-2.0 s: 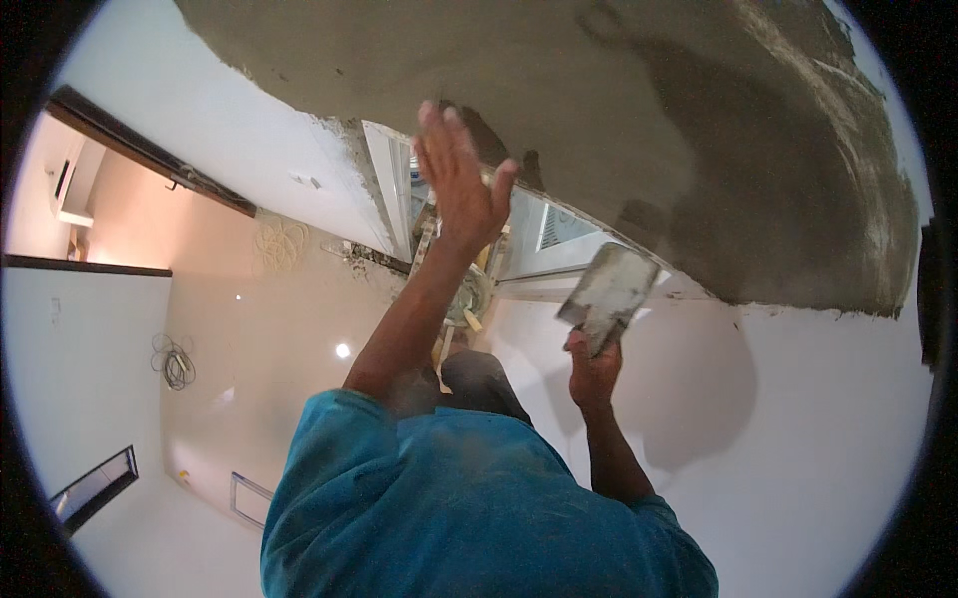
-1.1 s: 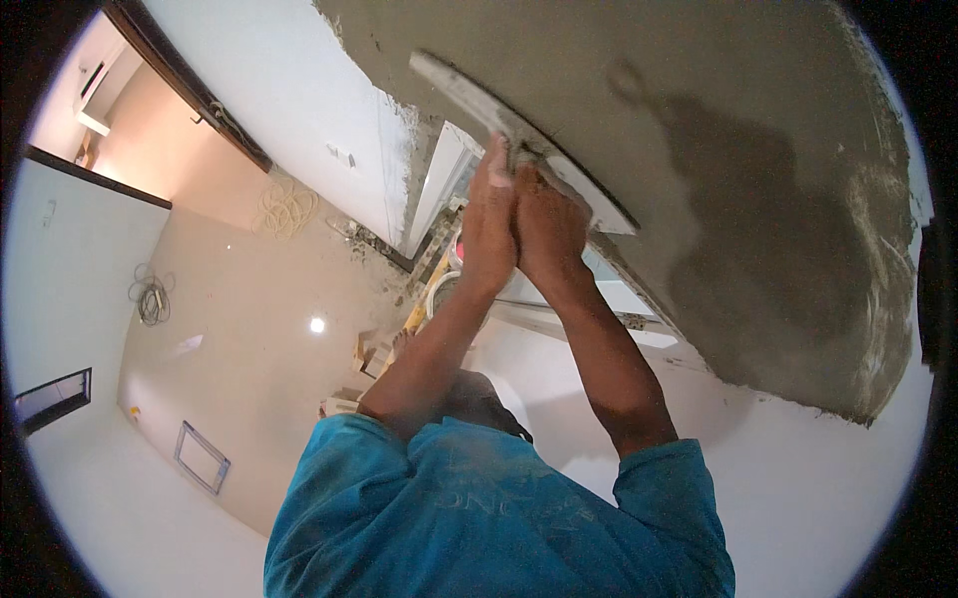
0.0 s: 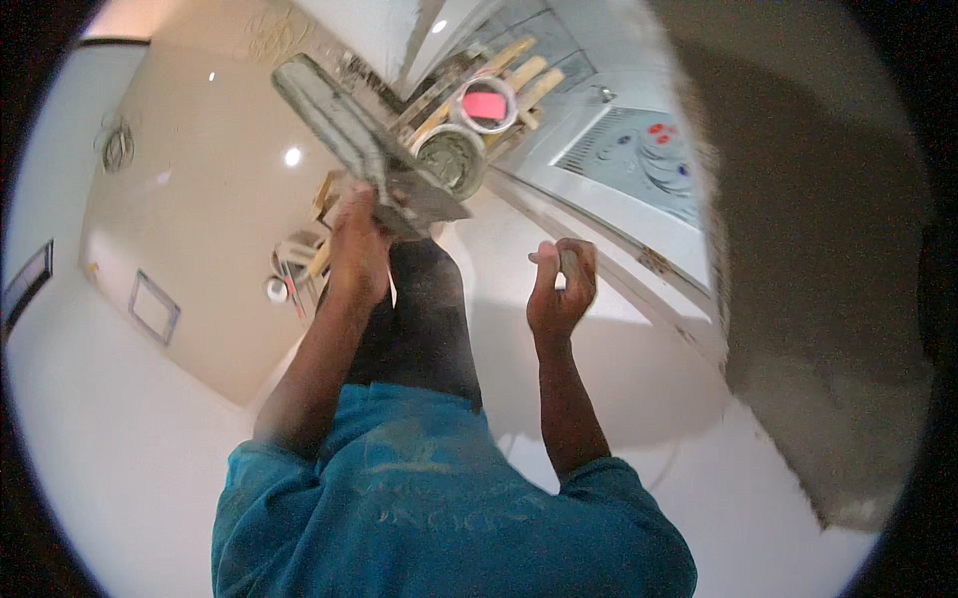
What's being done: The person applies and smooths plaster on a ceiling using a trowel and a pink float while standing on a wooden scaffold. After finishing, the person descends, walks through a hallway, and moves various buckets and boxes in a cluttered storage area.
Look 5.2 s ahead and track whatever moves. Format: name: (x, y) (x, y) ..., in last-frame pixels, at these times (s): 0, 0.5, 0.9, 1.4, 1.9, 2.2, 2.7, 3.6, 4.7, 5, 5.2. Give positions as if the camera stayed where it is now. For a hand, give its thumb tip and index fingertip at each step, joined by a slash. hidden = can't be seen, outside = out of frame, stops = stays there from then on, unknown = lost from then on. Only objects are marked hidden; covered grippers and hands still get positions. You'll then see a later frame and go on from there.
long rectangular plastering trowel: (367, 147) (354, 176) (373, 162) (386, 159) hidden hidden hidden hidden outside outside outside
small wooden-handled trowel: hidden (452, 196) (444, 197) (467, 210) (447, 199) (469, 189) hidden hidden hidden hidden (394, 202)
left hand: (364, 186)/(385, 184) (339, 175)/(347, 180) (355, 151)/(368, 157) (372, 144)/(381, 151) unknown
right hand: (518, 242)/(528, 235) (444, 206)/(460, 206) (444, 208)/(456, 203) (474, 239)/(481, 230) (435, 223)/(456, 208) (452, 220)/(472, 208) (459, 210)/(469, 205) (532, 270)/(534, 255) (433, 8)/outside outside outside

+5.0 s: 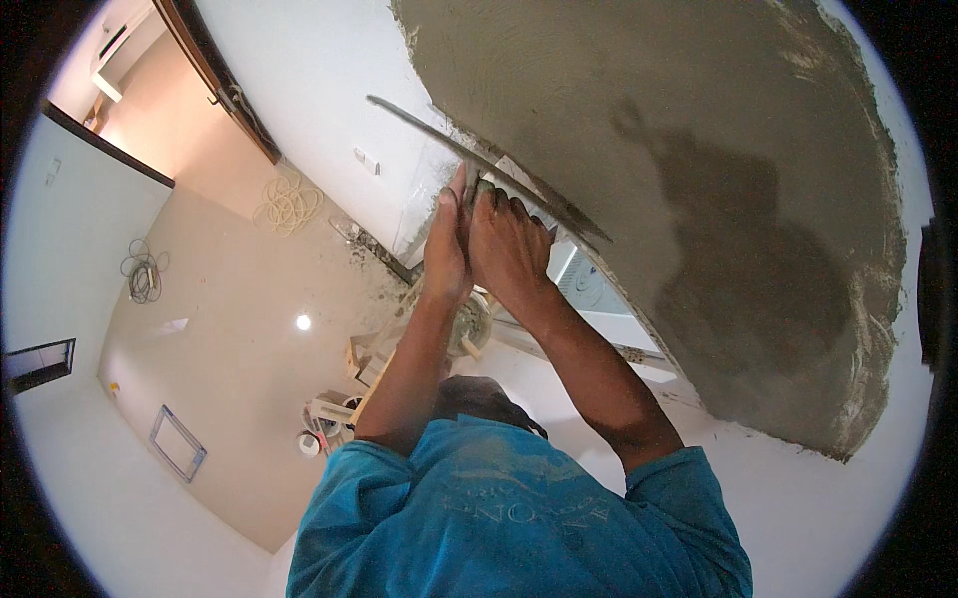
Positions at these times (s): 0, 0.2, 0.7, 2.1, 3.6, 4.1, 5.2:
long rectangular plastering trowel: (488, 167) (493, 160) (496, 107) (556, 234) (671, 121) (874, 195) (547, 241)
left hand: (441, 191)/(472, 170) (446, 181)/(475, 164) (422, 112)/(470, 105) (512, 292)/(541, 237) (643, 163)/(643, 109) (821, 345)/(834, 220) (515, 269)/(533, 237)
right hand: (474, 211)/(494, 196) (473, 199)/(491, 193) (459, 137)/(474, 139) (543, 280)/(563, 257) (603, 189)/(639, 167) (711, 248)/(748, 219) (537, 285)/(553, 267)

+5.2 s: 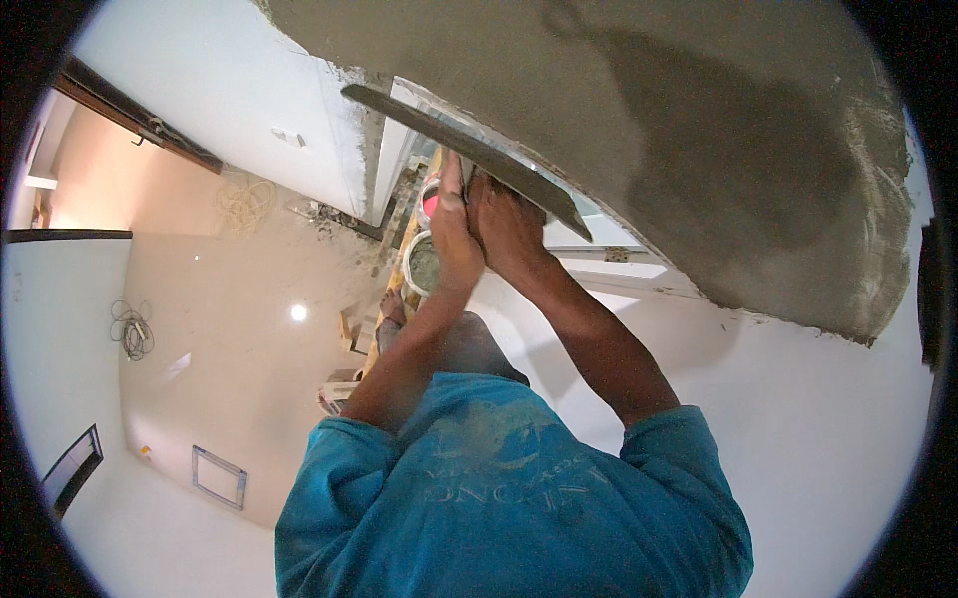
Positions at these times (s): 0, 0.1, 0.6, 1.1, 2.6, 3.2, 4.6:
long rectangular plastering trowel: (472, 149) (470, 132) (641, 75) (882, 181) (684, 152) (699, 257) (703, 244)
left hand: (436, 188)/(454, 150) (429, 166)/(450, 135) (642, 183)/(599, 85) (801, 339)/(814, 201) (676, 253)/(648, 165) (682, 359)/(694, 277) (684, 327)/(677, 259)
right hand: (477, 201)/(490, 177) (457, 180)/(474, 159) (558, 176)/(578, 145) (691, 215)/(721, 183) (625, 229)/(638, 204) (658, 297)/(675, 267) (646, 288)/(678, 248)

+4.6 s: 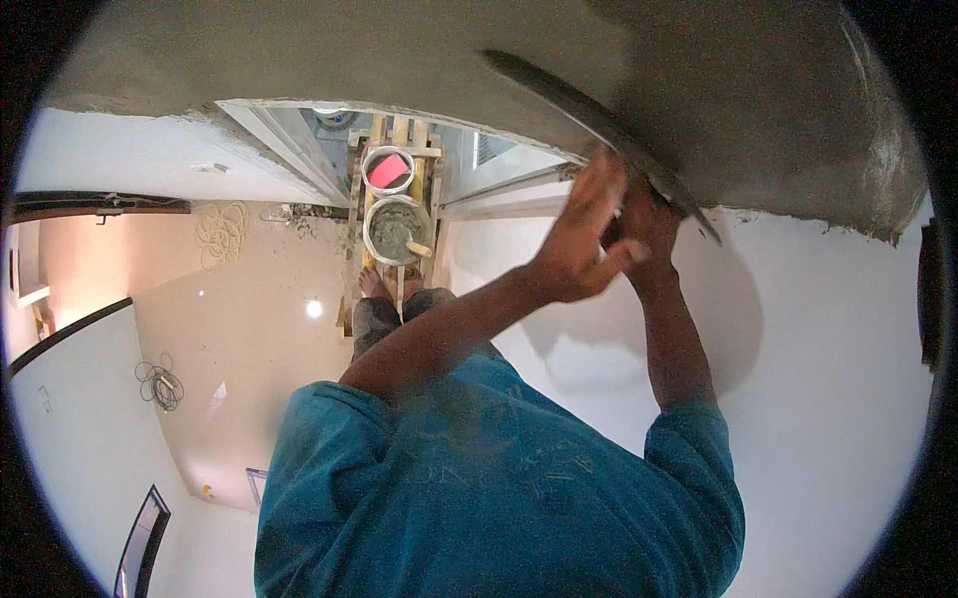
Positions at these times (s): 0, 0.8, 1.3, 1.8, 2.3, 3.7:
long rectangular plastering trowel: (611, 132) (678, 83) (772, 245) (417, 259) (416, 227) (411, 217)
left hand: (624, 247)/(595, 161) (748, 259)/(693, 105) (708, 331)/(739, 211) (395, 269)/(419, 269) (345, 305)/(362, 312) (379, 271)/(376, 263)
right hand: (575, 206)/(604, 147) (667, 185)/(698, 123) (710, 240)/(736, 205) (422, 287)/(437, 272) (421, 227)/(431, 225) (386, 165)/(384, 151)

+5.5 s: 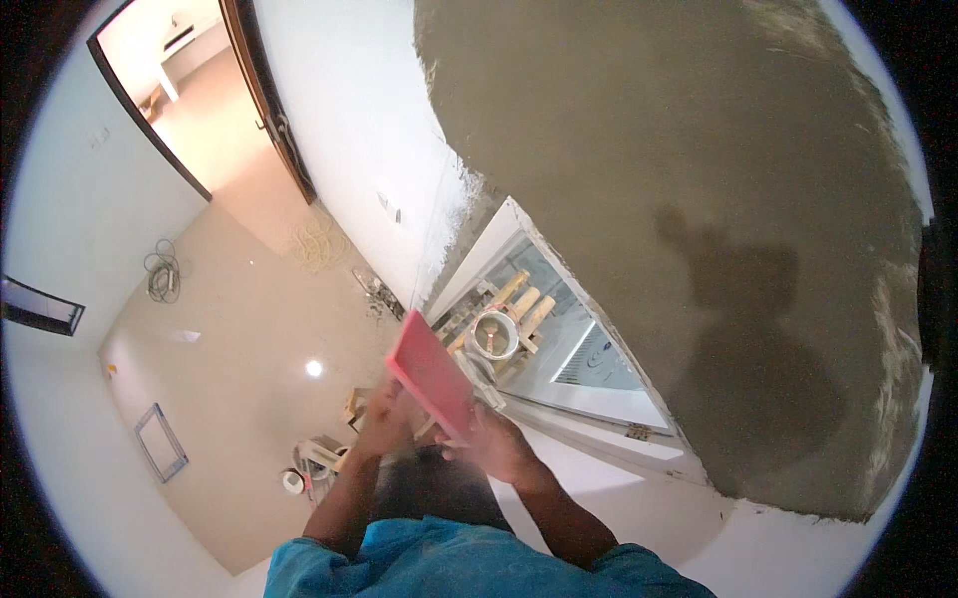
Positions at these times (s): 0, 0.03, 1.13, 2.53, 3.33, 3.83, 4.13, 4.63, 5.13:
pink float: (431, 377) (423, 373) (576, 453) (824, 480) (794, 479) (787, 463) (666, 414) (647, 406) (779, 409)
left hand: (425, 411)/(420, 383) (408, 395)/(409, 371) (584, 450)/(622, 430) (585, 451)/(617, 439) (395, 357)/(397, 345) (358, 357)/(361, 354) (373, 362)/(379, 356) (379, 362)/(371, 366) (399, 354)/(403, 345)
right hand: (482, 409)/(459, 404) (492, 413)/(466, 409) (604, 465)/(589, 441) (834, 517)/(847, 525) (802, 507)/(806, 515) (808, 488)/(805, 495) (723, 435)/(732, 439) (683, 425)/(702, 415) (755, 388)/(794, 384)

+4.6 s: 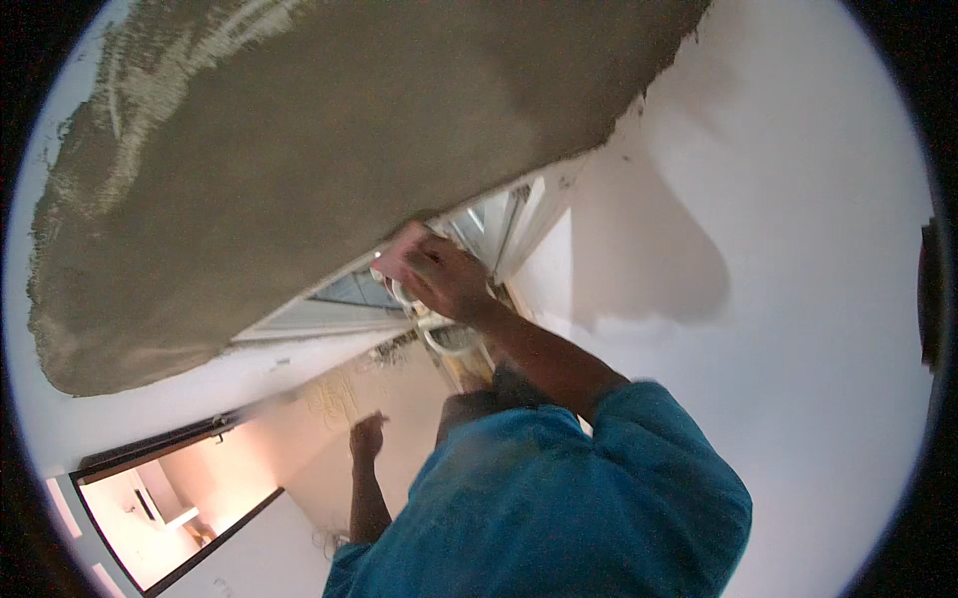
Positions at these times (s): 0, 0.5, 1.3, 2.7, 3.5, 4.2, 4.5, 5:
pink float: (403, 251) (422, 91) (267, 103) (337, 49) (269, 207) (352, 196) (398, 166) (558, 150)
left hand: (380, 413)/(386, 417) (367, 403)/(366, 394) (331, 389)/(343, 384) (309, 412)/(307, 403) (326, 431)/(324, 423) (340, 423)/(335, 412) (348, 427)/(345, 416) (352, 444)/(355, 443)
right hand: (393, 254)/(396, 220) (313, 219)/(312, 161) (297, 99)/(290, 60) (283, 164)/(258, 140) (308, 210)/(309, 179) (398, 171)/(425, 141) (410, 179)/(437, 157) (575, 151)/(595, 146)

